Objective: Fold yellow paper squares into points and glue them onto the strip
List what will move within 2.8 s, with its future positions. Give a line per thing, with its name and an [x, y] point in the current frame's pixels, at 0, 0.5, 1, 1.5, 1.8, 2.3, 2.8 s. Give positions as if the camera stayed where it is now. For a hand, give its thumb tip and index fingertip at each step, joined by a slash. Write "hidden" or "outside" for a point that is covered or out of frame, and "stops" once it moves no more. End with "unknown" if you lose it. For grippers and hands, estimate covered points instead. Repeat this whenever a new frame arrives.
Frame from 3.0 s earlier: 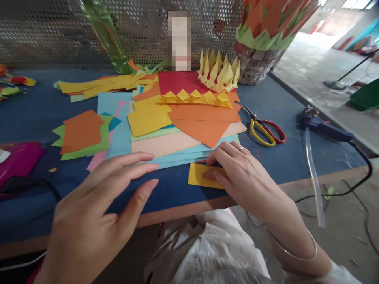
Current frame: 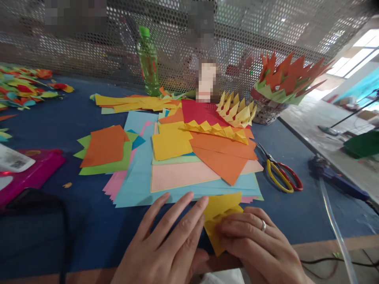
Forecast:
yellow paper square: [221, 221] [221, 218] [219, 217] [218, 215] [217, 212] [213, 209] [214, 209]
right hand: [234, 243]/[228, 251] [233, 251]/[228, 257] [222, 247]/[228, 243] [220, 245]/[224, 237] [229, 233]/[226, 238] [226, 222]/[224, 225] [226, 220]/[224, 223]

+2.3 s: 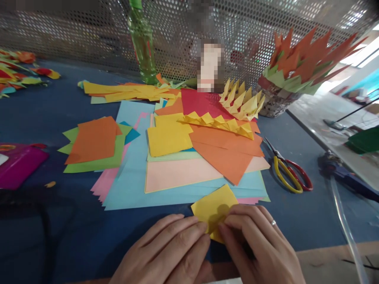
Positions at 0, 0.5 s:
left hand: [204, 257]/[211, 240] [204, 249]/[214, 238]

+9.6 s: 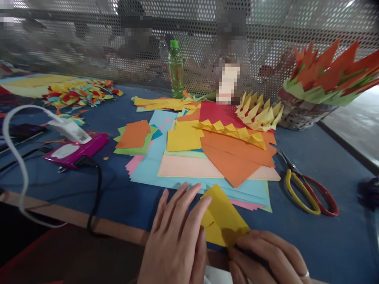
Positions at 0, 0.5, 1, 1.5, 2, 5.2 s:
yellow paper square: [220, 218] [217, 217] [222, 218] [237, 220] [218, 221] [217, 218]
left hand: [194, 225]/[210, 198] [186, 231]/[204, 206] [207, 265]/[212, 237] outside/[221, 246] [205, 264]/[214, 238] [213, 272]/[216, 239]

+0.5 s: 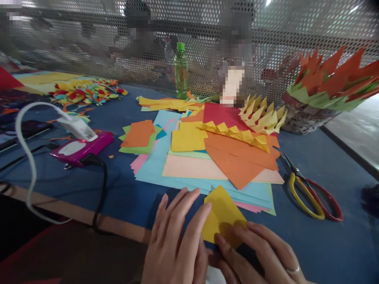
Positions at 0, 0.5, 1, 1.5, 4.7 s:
yellow paper square: [222, 218] [226, 219] [241, 222] [222, 222] [221, 219]
left hand: [190, 231]/[209, 207] [212, 266]/[216, 238] outside/[226, 247] [210, 265]/[218, 239] [218, 273]/[220, 240]

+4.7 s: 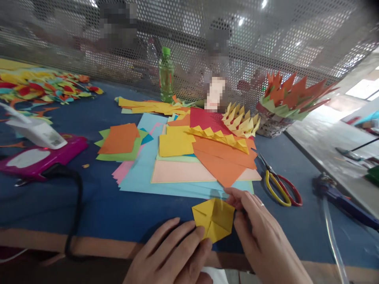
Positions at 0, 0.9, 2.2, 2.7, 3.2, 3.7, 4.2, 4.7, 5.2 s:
yellow paper square: [213, 219] [208, 235] [203, 228] [203, 230] [205, 230] [204, 234] [205, 229] [207, 227] [209, 229]
left hand: [214, 272]/[214, 240] [205, 272]/[206, 238] [198, 272]/[207, 249] unknown

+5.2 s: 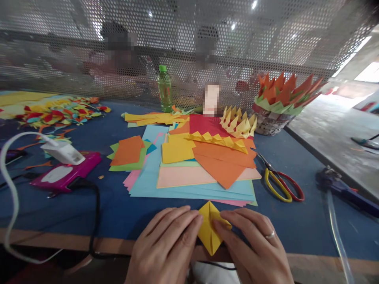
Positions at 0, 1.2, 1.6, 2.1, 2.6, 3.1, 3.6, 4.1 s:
yellow paper square: [210, 226] [213, 232] [209, 224] [206, 219] [205, 204] [207, 205] [208, 207] [209, 207]
left hand: [184, 234]/[204, 220] [184, 236]/[205, 226] [194, 224]/[205, 220] [179, 237]/[201, 223] [202, 250]/[204, 214] [186, 236]/[200, 222] [187, 233]/[202, 216] [186, 231]/[200, 220]
right hand: [232, 232]/[216, 226] [233, 234]/[218, 223] [224, 242]/[213, 216] [221, 233]/[214, 235] unknown

